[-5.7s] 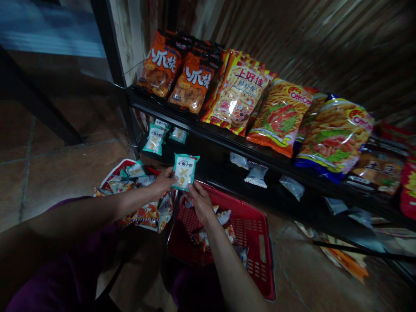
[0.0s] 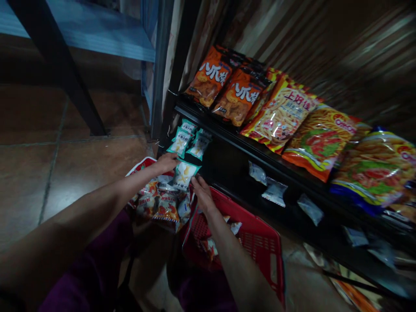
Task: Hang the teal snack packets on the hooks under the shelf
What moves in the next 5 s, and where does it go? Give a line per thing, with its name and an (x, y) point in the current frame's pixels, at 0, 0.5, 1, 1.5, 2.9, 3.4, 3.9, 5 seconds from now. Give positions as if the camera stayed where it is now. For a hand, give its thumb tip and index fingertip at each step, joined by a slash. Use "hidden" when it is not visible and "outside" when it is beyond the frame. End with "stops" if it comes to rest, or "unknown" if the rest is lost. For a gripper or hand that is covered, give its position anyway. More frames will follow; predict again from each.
teal snack packet: (185, 174) (200, 182) (207, 193) (217, 196) (217, 183) (218, 183) (216, 181) (214, 186)
left hand: (179, 162)/(181, 164) (192, 169)/(192, 170) (203, 183)/(205, 175) (208, 188)/(205, 187) (212, 170)/(205, 168) (211, 165)/(208, 165) (205, 162)/(204, 163) (209, 165)/(209, 165)
right hand: (193, 177)/(191, 173) (214, 191)/(210, 185) (216, 195)/(215, 187) (237, 188)/(233, 187) (227, 191)/(227, 191) (225, 193)/(224, 194) (224, 192)/(226, 198) (226, 196)/(223, 202)

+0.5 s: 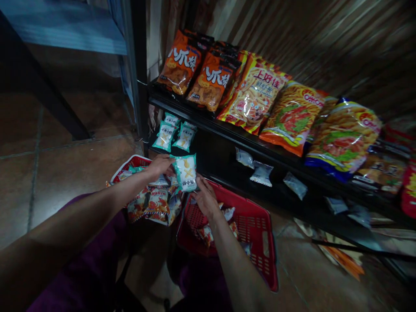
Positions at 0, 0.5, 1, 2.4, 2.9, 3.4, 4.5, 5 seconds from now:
teal snack packet: (185, 172) (193, 182) (203, 184) (202, 172) (203, 171) (201, 169) (199, 174) (199, 173)
left hand: (176, 161)/(176, 161) (188, 173)/(191, 165) (193, 177)/(191, 176) (195, 159)/(189, 158) (194, 154)/(191, 155) (188, 152)/(187, 153) (192, 154)/(191, 154) (192, 155)/(192, 154)
right hand: (198, 179)/(196, 174) (201, 183)/(201, 176) (222, 174)/(219, 174) (212, 178)/(213, 178) (210, 180)/(210, 181) (209, 179)/(211, 185) (210, 182)/(209, 188) (209, 182)/(207, 188)

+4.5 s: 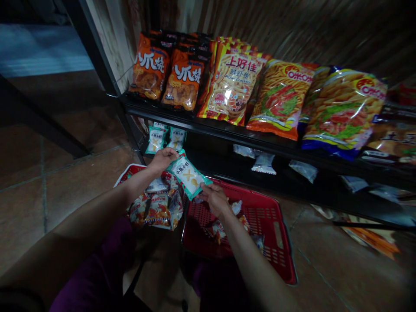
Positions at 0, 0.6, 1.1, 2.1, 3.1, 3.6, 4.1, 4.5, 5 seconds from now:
teal snack packet: (188, 176) (189, 175) (191, 173) (192, 170) (192, 170) (194, 167) (190, 171) (185, 170) (186, 168)
right hand: (200, 183)/(202, 189) (200, 182)/(200, 188) (202, 182)/(204, 188) (198, 184)/(205, 187) (202, 181)/(202, 178) (201, 182)/(203, 182) (193, 191)/(189, 192) (188, 195)/(182, 192) (193, 183)/(196, 181)

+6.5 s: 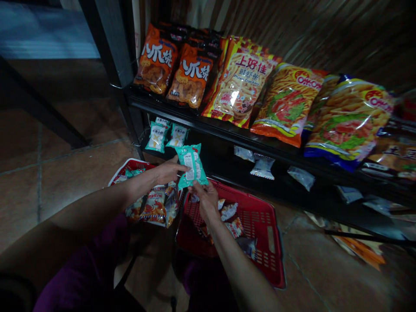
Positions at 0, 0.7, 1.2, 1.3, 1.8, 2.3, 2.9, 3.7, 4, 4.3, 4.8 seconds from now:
left hand: (192, 170)/(191, 161) (191, 176)/(192, 157) (193, 176)/(193, 156) (193, 178)/(193, 157) (194, 181)/(195, 159) (197, 179)/(195, 159) (189, 158)/(196, 157) (188, 165)/(187, 158) (189, 166)/(189, 168) (185, 174)/(186, 169) (178, 169)/(178, 161)
right hand: (194, 180)/(197, 178) (203, 176)/(202, 174) (202, 178)/(205, 172) (201, 179)/(208, 169) (202, 182)/(199, 168) (195, 182)/(200, 167) (189, 182)/(197, 167) (196, 183)/(198, 172) (198, 181)/(199, 172) (191, 180)/(192, 176) (180, 182)/(185, 173)

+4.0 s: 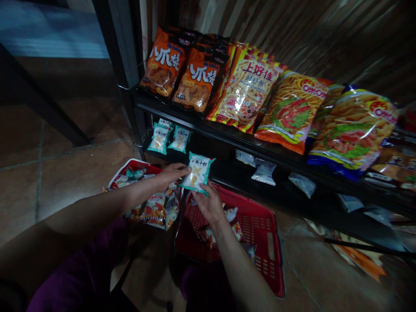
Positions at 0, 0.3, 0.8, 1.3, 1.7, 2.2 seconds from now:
teal snack packet: (198, 173) (193, 173) (188, 167) (183, 154) (179, 145) (179, 145)
left hand: (192, 169)/(191, 170) (187, 177)/(188, 171) (180, 172)/(180, 163) (176, 162)/(174, 149) (174, 160)/(177, 145) (174, 161)/(176, 149)
right hand: (200, 185)/(202, 175) (193, 183)/(194, 179) (182, 184)/(187, 176) (179, 169)/(184, 161) (178, 156)/(181, 150) (178, 155)/(182, 154)

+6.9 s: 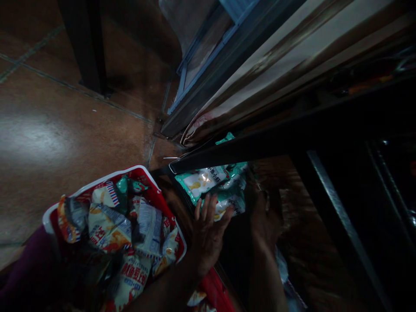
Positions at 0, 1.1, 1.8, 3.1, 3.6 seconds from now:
teal snack packet: (227, 203) (218, 213) stops
left hand: (215, 220)/(229, 207) (207, 224)/(217, 209) (194, 208)/(194, 190) (202, 197)/(207, 179) (211, 201)/(208, 181)
right hand: (256, 195)/(261, 188) (232, 199)/(243, 188) (220, 178)/(215, 172) unknown

